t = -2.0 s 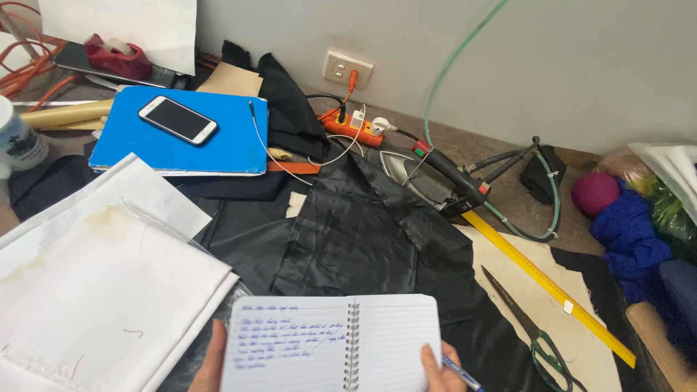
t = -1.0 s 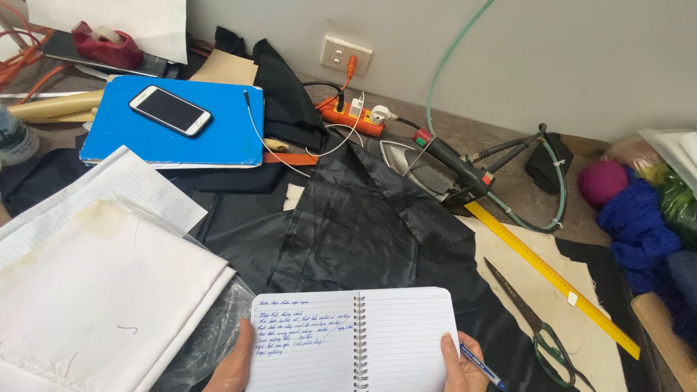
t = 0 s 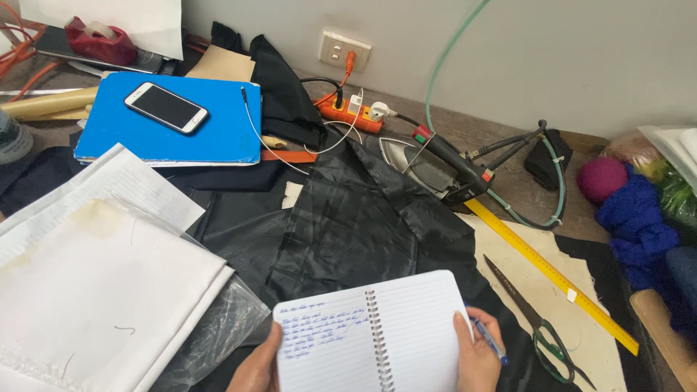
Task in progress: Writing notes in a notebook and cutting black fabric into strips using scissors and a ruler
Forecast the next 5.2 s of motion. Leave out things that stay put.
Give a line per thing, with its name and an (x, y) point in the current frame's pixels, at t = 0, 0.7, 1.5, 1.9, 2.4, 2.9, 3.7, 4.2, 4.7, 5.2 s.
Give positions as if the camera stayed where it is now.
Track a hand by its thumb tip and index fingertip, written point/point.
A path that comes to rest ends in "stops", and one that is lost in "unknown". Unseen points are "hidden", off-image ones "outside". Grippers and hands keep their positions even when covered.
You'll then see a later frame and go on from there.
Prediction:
light blue spiral notebook: (376, 340) (390, 339) (394, 339) (392, 344) (394, 345) (394, 344) (367, 343) (299, 321) (211, 284) (65, 296)
blue and silver pen: (488, 339) (430, 316) (468, 317) (485, 326) (483, 317) (481, 321) (460, 361) (329, 350) (253, 317) (92, 365)
left hand: (277, 324)/(309, 332) (290, 335)/(307, 337) (316, 353)/(321, 358) (345, 379)/(349, 360) (341, 385)/(347, 371) (341, 377)/(346, 362) (320, 363)/(298, 319) (277, 366)/(254, 315) (92, 353)/(118, 299) (84, 346)/(81, 300)
right hand: (457, 316)/(466, 312) (412, 303)/(408, 292) (457, 299)/(455, 291) (471, 315)/(474, 308) (468, 306)/(472, 309) (461, 305)/(467, 313) (429, 364)/(445, 352) (306, 378)/(290, 359) (267, 336)/(276, 320) (30, 354)/(107, 298)

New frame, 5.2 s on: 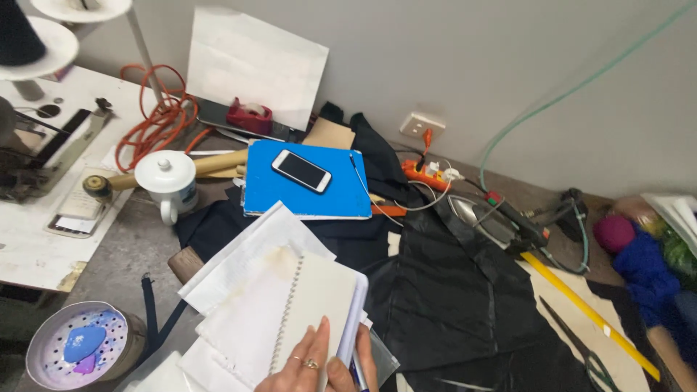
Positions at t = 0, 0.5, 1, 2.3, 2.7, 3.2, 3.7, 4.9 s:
light blue spiral notebook: (318, 321) (300, 342) (292, 335) (308, 308) (295, 323) (260, 251) (226, 209) (289, 172)
blue and silver pen: (358, 370) (349, 368) (341, 357) (389, 317) (339, 282) (345, 213) (313, 171) (331, 164)
left hand: (336, 358)/(325, 324) outside/(294, 323) (321, 383)/(281, 318) unknown
right hand: (333, 361)/(335, 323) (327, 346)/(335, 332) (310, 342)/(310, 326) (349, 312)/(360, 287) (317, 293)/(321, 275) (331, 203)/(331, 203) (301, 188)/(309, 167) (334, 163)/(337, 160)

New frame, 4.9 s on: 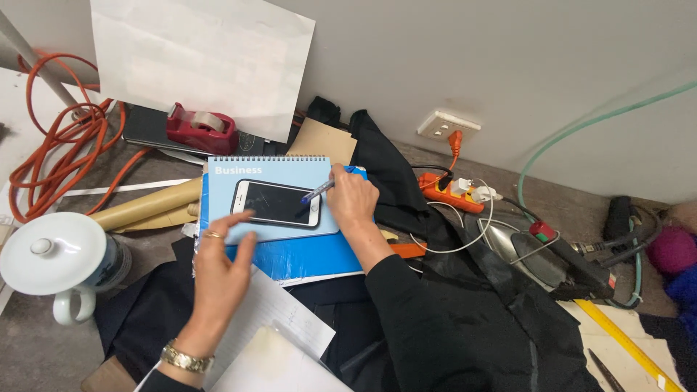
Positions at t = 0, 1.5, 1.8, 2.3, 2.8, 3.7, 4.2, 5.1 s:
blue and silver pen: (325, 187) (335, 197) stops
white charger with cable: (461, 186) (458, 188) (461, 189) (463, 188) (462, 190) (329, 189) hidden hidden
left hand: (252, 237)/(250, 214) (445, 221)/(448, 198) (444, 220)/(447, 198) (443, 221)/(447, 199) (442, 221)/(449, 198) (288, 232)/(287, 229) (206, 291)/(205, 302) (218, 284)/(212, 304)
right hand: (329, 185)/(333, 181) (453, 200)/(459, 188) (451, 200)/(463, 191) (453, 201)/(465, 191) (458, 198)/(469, 189) (333, 193)/(341, 177) (308, 156)/(308, 147) (274, 102)/(279, 102)

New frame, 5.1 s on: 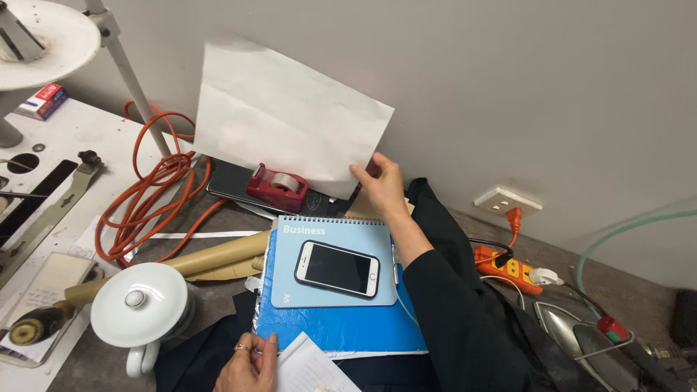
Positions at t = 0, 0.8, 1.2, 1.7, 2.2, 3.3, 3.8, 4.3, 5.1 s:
white sheet with printed letter on one side: (290, 118) (231, 184) (249, 216) (249, 216) (273, 204) (276, 191) (285, 144) (270, 136) (289, 117)
right hand: (351, 166)/(355, 166) (344, 210)/(332, 190) (343, 181)/(340, 156) (350, 192)/(332, 162) (354, 198)/(348, 192) (355, 195)/(350, 190) (354, 176)/(361, 185) (357, 195)/(363, 180) (382, 175)/(387, 179)

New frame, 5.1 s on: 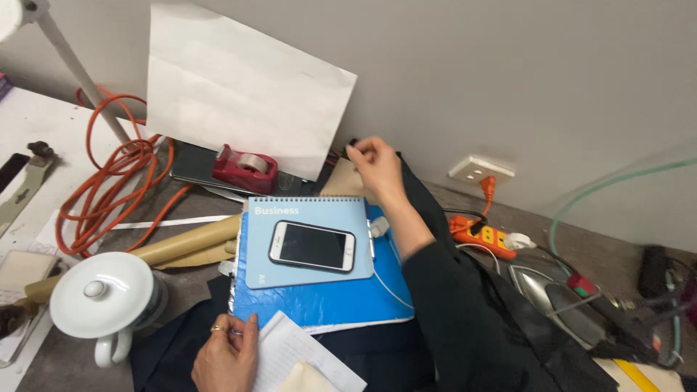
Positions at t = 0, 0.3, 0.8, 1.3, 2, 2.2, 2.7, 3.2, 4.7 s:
large black fabric piece: (512, 343) (512, 343) (512, 343) outside outside outside outside outside outside
left hand: (254, 317)/(243, 335) (249, 315)/(238, 327) outside/(326, 380) outside outside outside outside outside outside
right hand: (352, 150)/(358, 153) (488, 312)/(485, 320) outside outside outside outside outside outside outside

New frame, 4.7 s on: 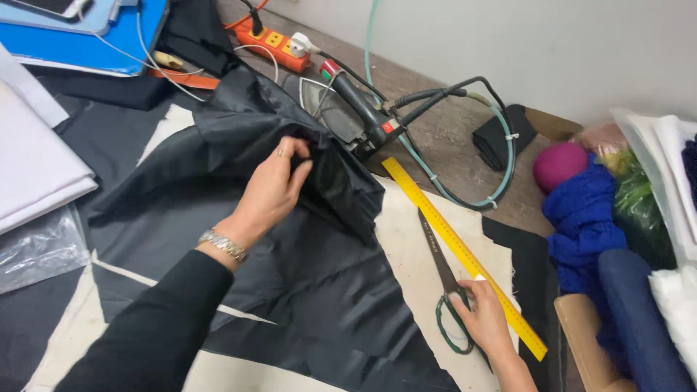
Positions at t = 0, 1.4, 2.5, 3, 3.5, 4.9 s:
green-handled scissors: (452, 289) (455, 289) (412, 297) (288, 308) (442, 302) (460, 287)
large black fabric piece: (267, 191) (282, 172) (282, 172) (282, 172) (282, 172) (247, 174)
black fabric strip: (272, 343) (272, 343) (302, 355) (283, 352) (289, 344) (289, 344)
left hand: (304, 168)/(299, 163) (184, 280)/(170, 260) (192, 294)/(185, 310) (193, 293)/(186, 309) (182, 257)/(164, 236) (113, 144)/(117, 125)
right hand: (452, 298)/(457, 285) (447, 306)/(447, 301) (403, 307)/(407, 292) (285, 313)/(301, 316) (425, 320)/(441, 298) (413, 284)/(415, 280)

